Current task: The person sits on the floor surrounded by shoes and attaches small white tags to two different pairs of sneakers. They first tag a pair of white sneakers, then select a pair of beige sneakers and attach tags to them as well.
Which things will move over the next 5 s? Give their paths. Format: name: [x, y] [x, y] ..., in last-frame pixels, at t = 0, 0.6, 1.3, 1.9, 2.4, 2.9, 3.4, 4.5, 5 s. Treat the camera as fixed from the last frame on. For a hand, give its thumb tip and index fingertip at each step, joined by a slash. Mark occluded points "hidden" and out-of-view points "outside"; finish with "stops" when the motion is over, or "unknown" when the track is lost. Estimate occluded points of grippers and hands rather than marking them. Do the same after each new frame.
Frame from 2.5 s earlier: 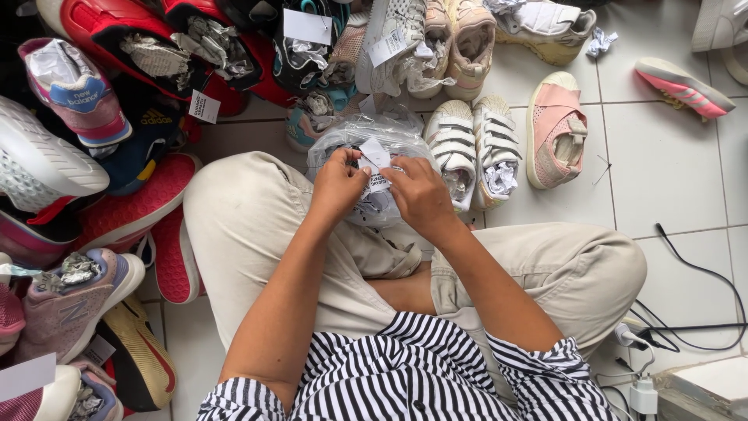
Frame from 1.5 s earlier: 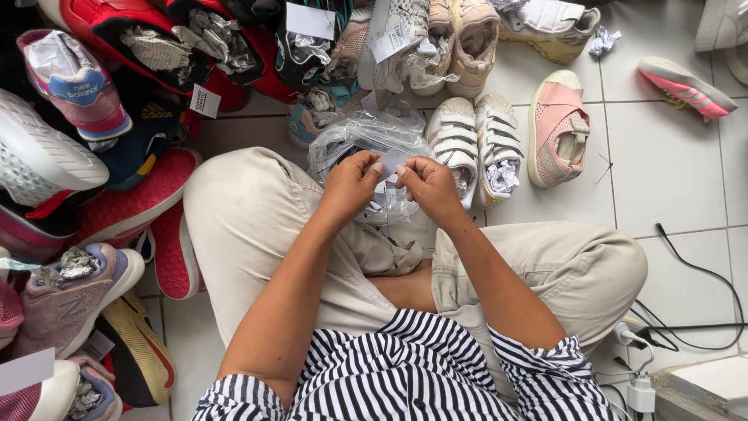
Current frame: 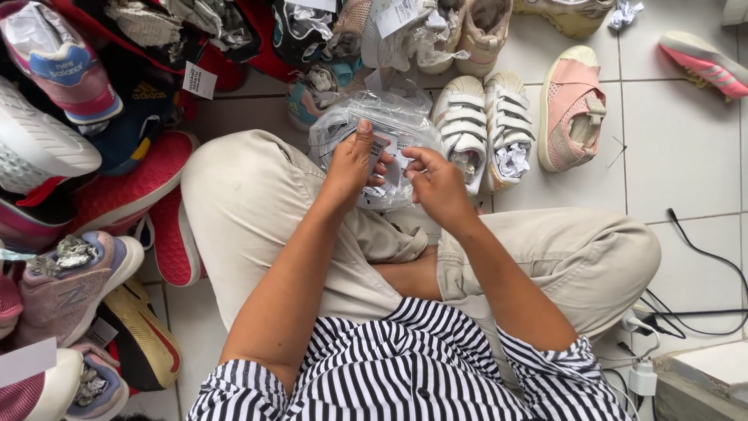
small white printed tag: [376, 150] [371, 151] [400, 167] [403, 173] [404, 168] [406, 174] [400, 173] [409, 172] [404, 169]
thin black loop fastener: hidden hidden hidden hidden hidden [424, 221] [407, 162] [414, 153] [407, 154]
left hand: [365, 118]/[388, 144] [358, 116]/[383, 135] [392, 155]/[403, 151] [400, 158]/[405, 156] [400, 153]/[401, 154] [403, 158]/[406, 160] [402, 153]/[399, 154] stops
right hand: [411, 173]/[405, 152] [417, 180]/[406, 168] [415, 154]/[414, 153] [412, 156]/[412, 157] [410, 156]/[411, 157] [410, 156]/[410, 164] [406, 161]/[407, 162] [413, 158]/[415, 162] [414, 160]/[413, 158]

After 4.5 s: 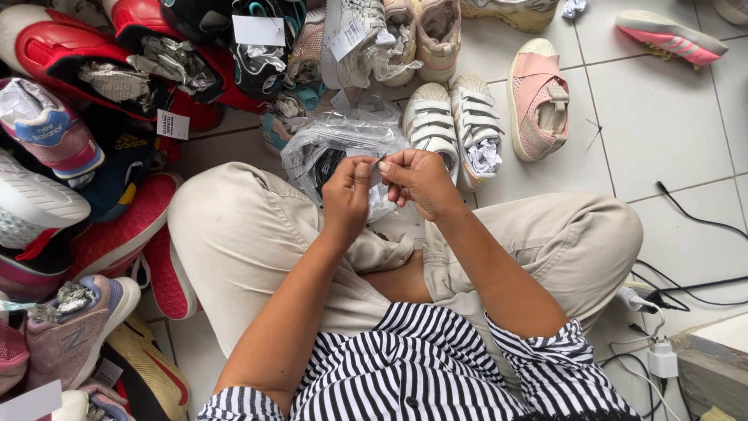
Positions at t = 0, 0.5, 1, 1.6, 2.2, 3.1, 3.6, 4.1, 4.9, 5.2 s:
small white printed tag: [375, 178] [373, 176] [369, 182] [372, 185] [378, 190] [387, 193] [383, 197] [382, 199] [397, 206] [428, 207]
thin black loop fastener: [379, 160] [374, 162] [371, 164] [371, 168] [371, 170] [371, 179] hidden hidden [387, 181] [427, 194]
left hand: [363, 163]/[372, 161] [368, 159]/[371, 161] [364, 163]/[367, 169] [366, 169]/[371, 174] [374, 177]/[376, 180] [378, 181]/[380, 184] [376, 178]/[376, 182] [374, 182]/[377, 190] [366, 160]/[368, 165] [411, 192]/[407, 193]
right hand: [379, 165]/[382, 168] [380, 166]/[380, 165] [377, 170]/[373, 164] [378, 171]/[379, 168] [379, 170]/[380, 171] [375, 170]/[375, 177] [377, 175]/[382, 180] [376, 179]/[378, 182] [400, 185]/[401, 185] [450, 203]/[437, 190]

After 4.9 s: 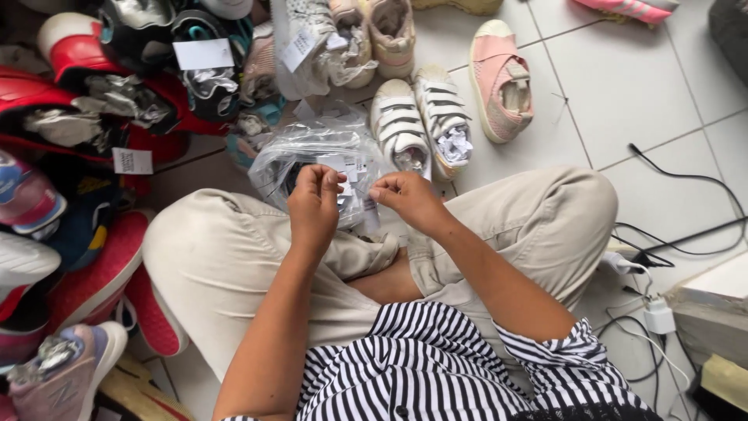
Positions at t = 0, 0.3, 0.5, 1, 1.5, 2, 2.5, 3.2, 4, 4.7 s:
small white printed tag: [370, 213] [402, 209] [402, 209] [405, 194] [426, 180] hidden hidden hidden hidden hidden
thin black loop fastener: [356, 189] [398, 196] [396, 197] [397, 179] [426, 157] hidden hidden hidden hidden hidden
white velcro-strap sneaker: [400, 131] [400, 131] [400, 131] [400, 131] [400, 131] [399, 136] [402, 142] [402, 152] stops
left hand: [330, 172]/[334, 177] [382, 197]/[378, 199] [383, 195]/[379, 199] [388, 169]/[390, 173] [420, 150]/[420, 154] [417, 123]/[415, 114] [406, 136]/[409, 132] [404, 146]/[408, 143] [396, 152]/[408, 148] [394, 153]/[406, 148]
right hand: [370, 191]/[372, 190] [422, 202]/[408, 190] [415, 205]/[402, 193] [406, 186]/[399, 178] [427, 161]/[424, 157] [442, 143]/[440, 147] [439, 151]/[435, 161] [430, 155]/[430, 162] [428, 161]/[426, 168] [425, 159]/[424, 164]

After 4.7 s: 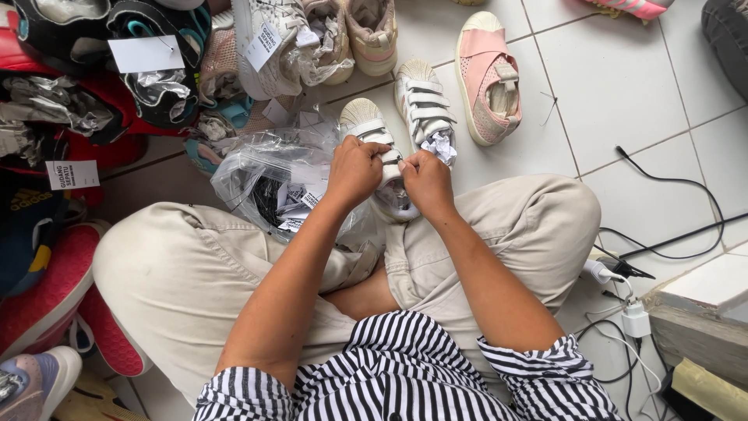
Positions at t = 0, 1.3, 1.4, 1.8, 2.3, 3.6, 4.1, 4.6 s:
small white printed tag: hidden hidden hidden hidden hidden [416, 178] [407, 156] [405, 154]
thin black loop fastener: hidden hidden hidden [389, 161] [385, 163] [396, 159] [398, 140] [392, 136]
left hand: [372, 157]/[386, 151] [363, 179]/[356, 173] [363, 179]/[356, 173] [366, 151]/[368, 148] [375, 145]/[381, 142] [384, 136]/[385, 135] stops
right hand: [405, 164]/[404, 168] [400, 159]/[401, 162] [398, 156]/[400, 158] [398, 155]/[397, 156] [405, 161]/[401, 156] [408, 150]/[406, 147] [405, 135]/[407, 137] [404, 131]/[399, 127]

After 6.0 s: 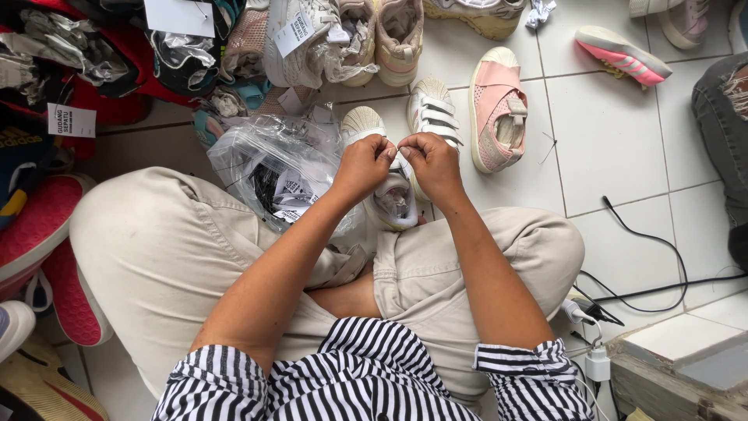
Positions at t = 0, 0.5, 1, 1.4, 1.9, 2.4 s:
left hand: [391, 149]/[392, 155] [391, 150]/[392, 158] [389, 152]/[391, 160] [390, 148]/[394, 142] [388, 167]/[393, 154] [396, 187]/[359, 174]
right hand: [403, 145]/[400, 145] [403, 148]/[401, 150] [402, 149]/[400, 153] [407, 147]/[403, 143] [446, 135]/[451, 128] [418, 159]/[442, 150]

